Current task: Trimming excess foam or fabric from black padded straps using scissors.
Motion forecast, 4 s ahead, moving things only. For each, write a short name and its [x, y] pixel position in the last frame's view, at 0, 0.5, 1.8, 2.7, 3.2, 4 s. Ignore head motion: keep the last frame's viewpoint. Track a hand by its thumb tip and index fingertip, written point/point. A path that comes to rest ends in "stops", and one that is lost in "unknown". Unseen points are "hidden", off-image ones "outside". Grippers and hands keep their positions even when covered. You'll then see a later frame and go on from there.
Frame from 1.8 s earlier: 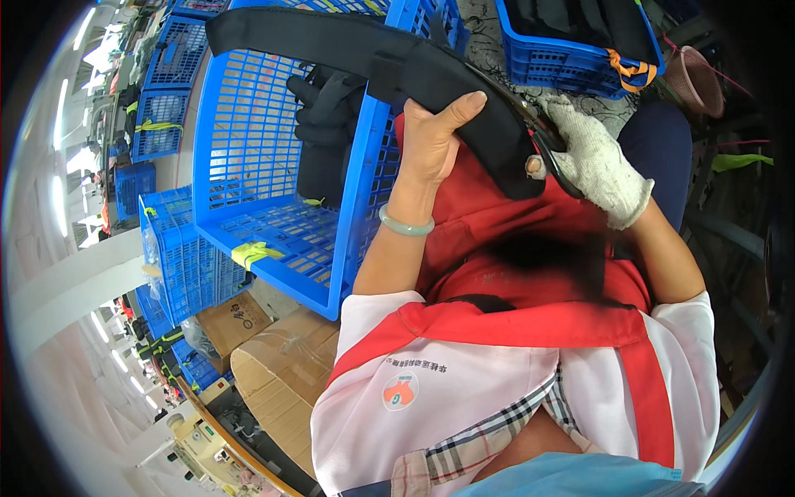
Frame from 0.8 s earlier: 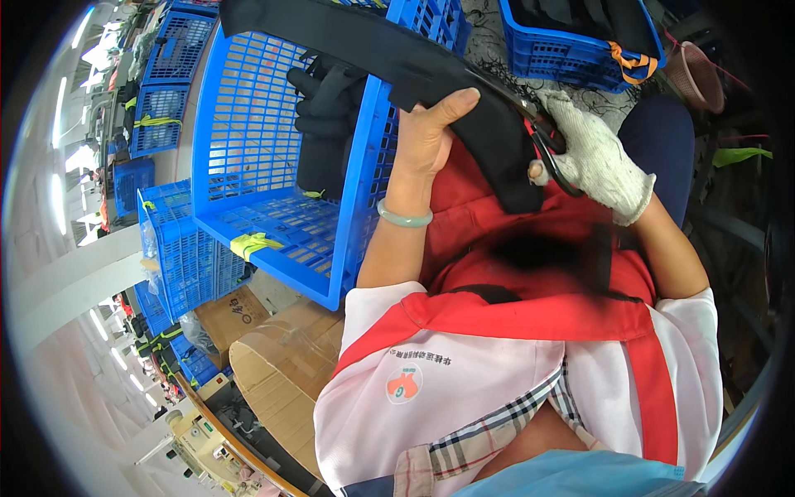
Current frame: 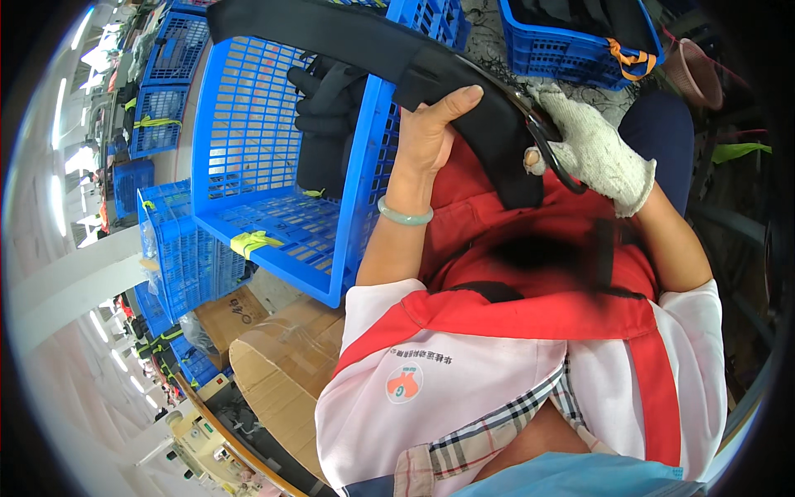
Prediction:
black-handled scissors: [525, 108] [537, 122] outside [567, 8] [556, 40] [535, 90]
black padded strap: [420, 70] [420, 78] outside outside hidden hidden
left hand: [477, 97]/[462, 73] [490, 125]/[481, 96] [589, 64]/[567, 15] outside [372, 109]/[374, 108] [340, 101]/[347, 102]
right hand: [524, 157]/[536, 114] [529, 153]/[534, 136] outside [559, 31]/[566, 30] [527, 123]/[522, 111] [536, 100]/[525, 106]

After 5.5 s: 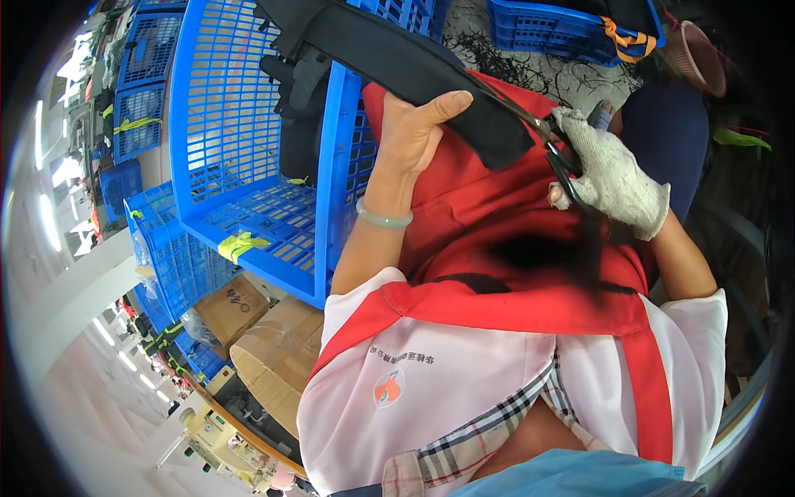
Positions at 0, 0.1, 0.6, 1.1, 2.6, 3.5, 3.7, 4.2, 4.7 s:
black-handled scissors: [542, 129] [541, 128] [535, 125] [522, 120] [515, 117] [500, 108] stops
black padded strap: [366, 47] [371, 47] [372, 49] [376, 49] [366, 51] [350, 61] [356, 59] [358, 63] [363, 57]
left hand: [468, 100]/[452, 72] [469, 100]/[454, 73] [478, 106]/[459, 76] [462, 97]/[450, 73] [443, 92]/[438, 69] [437, 99]/[431, 77] [435, 97]/[433, 76] [434, 97]/[428, 73] [417, 86]/[416, 66]
right hand: [549, 195]/[556, 120] [546, 195]/[552, 119] [539, 156]/[540, 125] [520, 173]/[529, 120] [512, 149]/[522, 117] [513, 142]/[508, 90] stops

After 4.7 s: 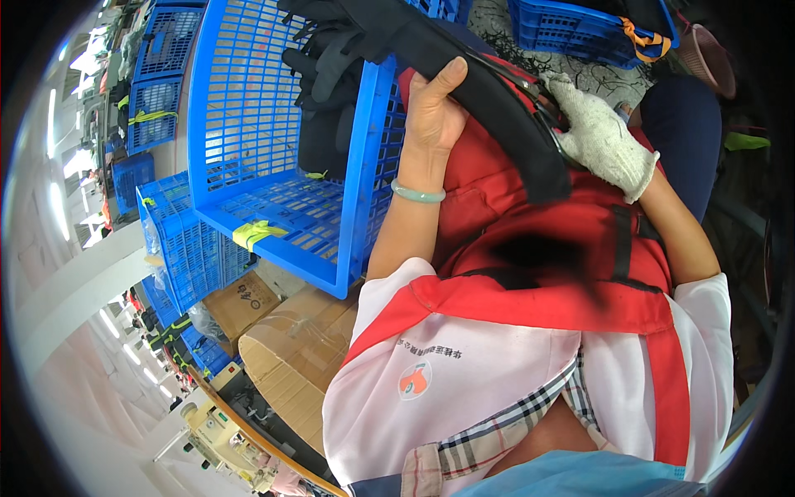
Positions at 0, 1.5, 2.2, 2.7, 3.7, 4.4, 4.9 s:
black-handled scissors: [537, 93] [527, 90] [517, 85] [513, 83] [516, 80] [520, 80] [514, 74]
black padded strap: [404, 35] [418, 45] [423, 54] [424, 52] [428, 53] stops
left hand: [457, 64]/[455, 47] [457, 61]/[447, 41] [457, 67]/[450, 51] [460, 67]/[455, 50] [459, 69]/[456, 51] [467, 71]/[467, 58] [449, 68]/[464, 61]
right hand: [541, 127]/[542, 80] [532, 106]/[535, 76] [523, 105]/[521, 71] [519, 106]/[518, 73] [520, 106]/[522, 69] [524, 97]/[513, 104] [515, 103]/[522, 65]

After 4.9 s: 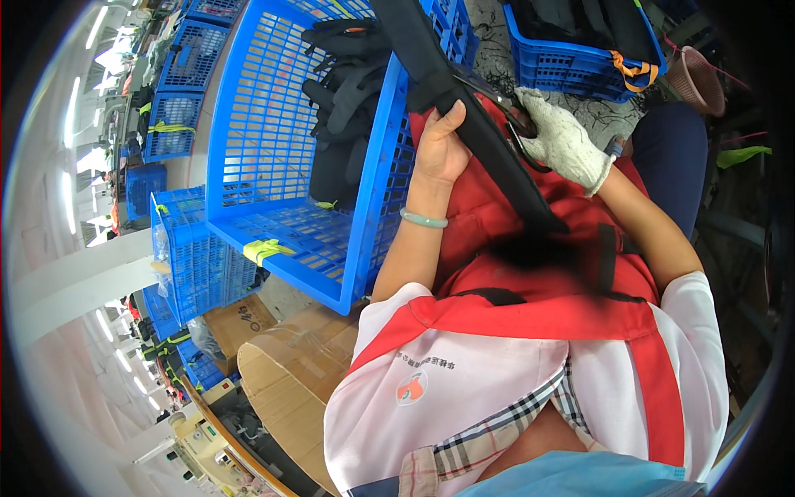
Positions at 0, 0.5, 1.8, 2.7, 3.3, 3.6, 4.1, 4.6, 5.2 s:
black-handled scissors: [509, 109] [519, 97] [591, 98] [641, 64] [552, 114] [539, 109] [542, 110] [537, 106] [528, 105]
black padded strap: [439, 87] [437, 87] [530, 129] [447, 10] [381, 54] [390, 55] [409, 57] [416, 59] [427, 69]
left hand: [453, 103]/[465, 97] [453, 101]/[465, 94] [468, 49]/[466, 42] [516, 4]/outside [444, 53]/[432, 41] [469, 74]/[449, 54] [487, 84]/[470, 64] [494, 90]/[480, 72] [482, 85]/[467, 71]
right hand: [510, 135]/[517, 101] [508, 111]/[513, 114] [581, 109]/[580, 100] [612, 50]/[605, 48] [539, 135]/[545, 97] [540, 153]/[542, 91] [543, 157]/[545, 109] [539, 147]/[546, 103] [526, 149]/[538, 101]

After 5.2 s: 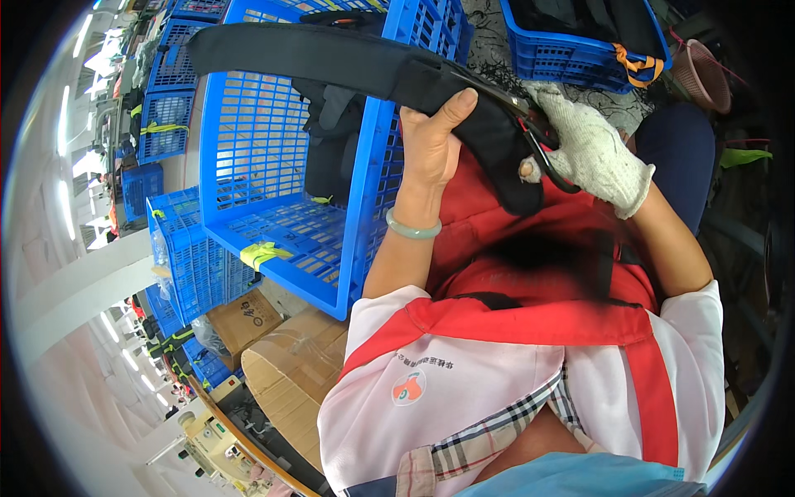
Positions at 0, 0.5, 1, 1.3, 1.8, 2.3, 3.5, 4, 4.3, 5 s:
black-handled scissors: [524, 112] [523, 119] [530, 120] [538, 91] [591, 131] outside hidden [543, 95] [540, 87] [548, 85]
black padded strap: [412, 77] [416, 80] [420, 80] [430, 45] [548, 76] outside hidden hidden hidden hidden
black padded strap: hidden hidden hidden hidden hidden hidden [404, 84] [362, 52] [340, 61] [407, 72]
left hand: [473, 94]/[457, 78] [456, 90]/[441, 73] [461, 90]/[446, 72] [458, 59]/[452, 40] [520, 93]/[561, 118] [538, 94]/[547, 90] [388, 97]/[393, 103] [357, 87]/[361, 97] [334, 89]/[339, 102] [494, 120]/[490, 98]
right hand: [521, 162]/[535, 107] [520, 164]/[530, 103] [524, 151]/[537, 119] [523, 121]/[535, 104] [584, 159]/[581, 148] outside [548, 115]/[547, 110] [544, 102]/[542, 100] [540, 106]/[547, 93] [545, 98]/[539, 102]

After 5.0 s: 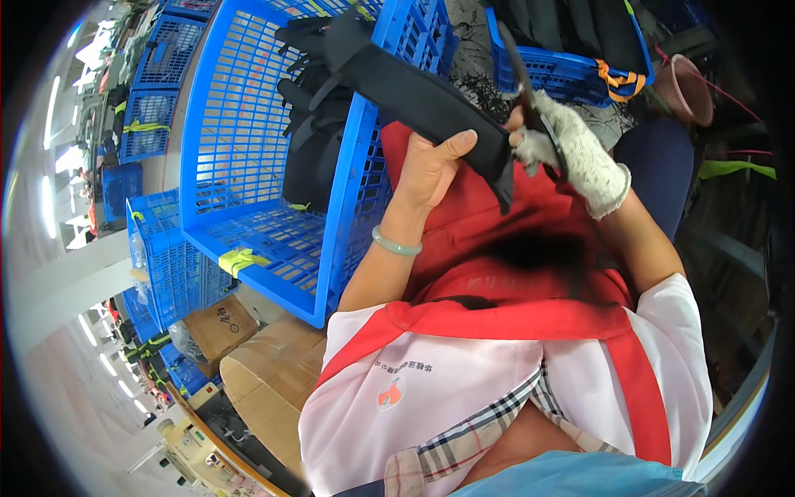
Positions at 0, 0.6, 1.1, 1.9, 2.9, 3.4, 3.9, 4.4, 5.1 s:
black-handled scissors: [529, 102] [520, 125] [495, 139] [533, 146] [541, 63] [566, 92] [555, 148] [545, 146] [599, 172]
black padded strap: [391, 84] [380, 81] [429, 112] [456, 143] [501, 126] [493, 129] [486, 142] [483, 146] [523, 161]
left hand: [473, 135]/[471, 113] [483, 145]/[478, 122] [454, 126]/[442, 97] [398, 106]/[391, 88] [514, 124]/[511, 97] [505, 128]/[501, 104] [488, 122]/[484, 93] [489, 133]/[484, 98] [533, 163]/[534, 123]
right hand: [525, 115]/[518, 118] [503, 140]/[503, 121] [502, 167]/[495, 127] [548, 168]/[528, 125] [513, 101]/[520, 78] [562, 115]/[558, 106] [543, 201]/[556, 132] [538, 211]/[545, 150] [588, 225]/[596, 173]

